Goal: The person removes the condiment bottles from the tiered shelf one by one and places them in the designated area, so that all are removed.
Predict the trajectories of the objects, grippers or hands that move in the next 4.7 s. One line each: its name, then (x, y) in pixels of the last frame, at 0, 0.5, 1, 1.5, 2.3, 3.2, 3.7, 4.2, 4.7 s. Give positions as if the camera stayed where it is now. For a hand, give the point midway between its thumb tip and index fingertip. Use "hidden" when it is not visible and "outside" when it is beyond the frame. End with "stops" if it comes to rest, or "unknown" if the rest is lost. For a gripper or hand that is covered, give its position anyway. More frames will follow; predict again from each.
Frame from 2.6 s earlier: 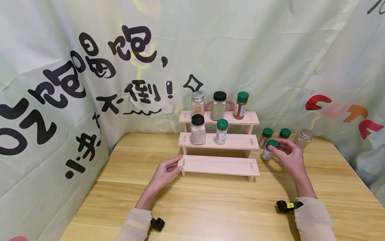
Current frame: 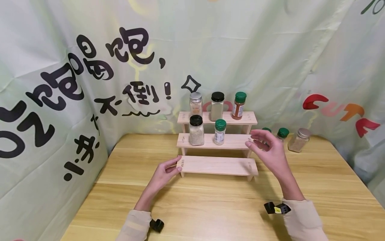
green-capped bottle of pale seasoning: (220, 133) (220, 133) (220, 133) (220, 133) (220, 132) (222, 136) (229, 141) (237, 147) (246, 146)
right hand: (253, 138) (243, 139) (235, 132) (227, 126) (223, 124) (225, 129) (233, 133) (241, 140) (251, 139)

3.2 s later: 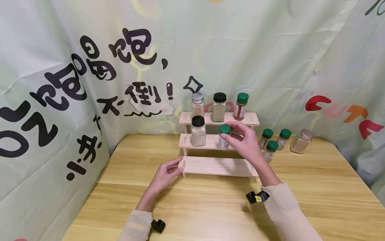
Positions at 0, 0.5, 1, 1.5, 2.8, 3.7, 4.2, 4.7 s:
green-capped bottle of pale seasoning: (224, 137) (231, 142) (239, 148) (248, 147) (285, 141) (293, 143) (292, 146) (288, 149)
right hand: (227, 130) (235, 134) (243, 141) (253, 140) (293, 134) (302, 136) (299, 140) (295, 144)

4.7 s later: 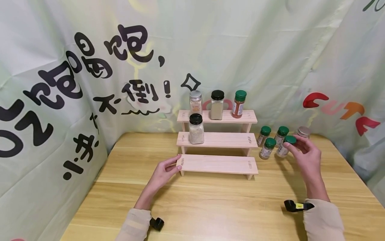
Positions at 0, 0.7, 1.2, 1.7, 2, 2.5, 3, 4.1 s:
right hand: (293, 141) (291, 143) (292, 143) (294, 142) (298, 139) (295, 134) (285, 133) (256, 134)

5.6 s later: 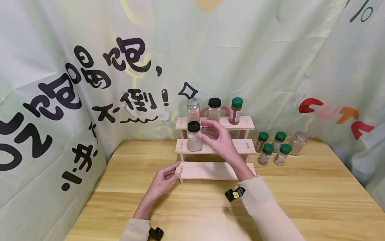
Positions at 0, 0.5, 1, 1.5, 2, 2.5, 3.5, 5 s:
black-capped square jar of white seasoning: (194, 137) (194, 137) (194, 136) (195, 137) (197, 138) (204, 145) (220, 161) (280, 152)
right hand: (203, 129) (196, 127) (196, 128) (196, 129) (199, 131) (205, 137) (222, 154) (290, 146)

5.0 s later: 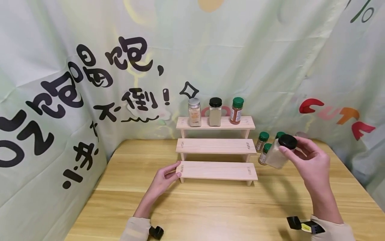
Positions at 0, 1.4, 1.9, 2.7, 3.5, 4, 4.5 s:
black-capped square jar of white seasoning: (280, 152) (310, 154) (308, 156) stops
right hand: (291, 146) (322, 145) (318, 149) (314, 150) (318, 148) (324, 143) (315, 141)

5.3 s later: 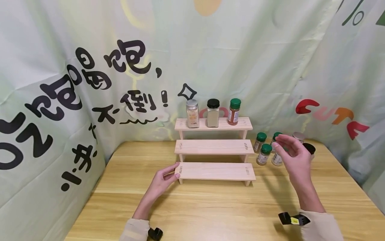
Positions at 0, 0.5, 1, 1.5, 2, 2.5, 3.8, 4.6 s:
green-capped bottle of red spice: (234, 112) (234, 112) (234, 112) (234, 112) (234, 112) (234, 112) (240, 118) (245, 131)
right hand: (281, 141) (266, 139) (255, 124) (249, 112) (241, 104) (237, 102) (244, 108) (250, 121)

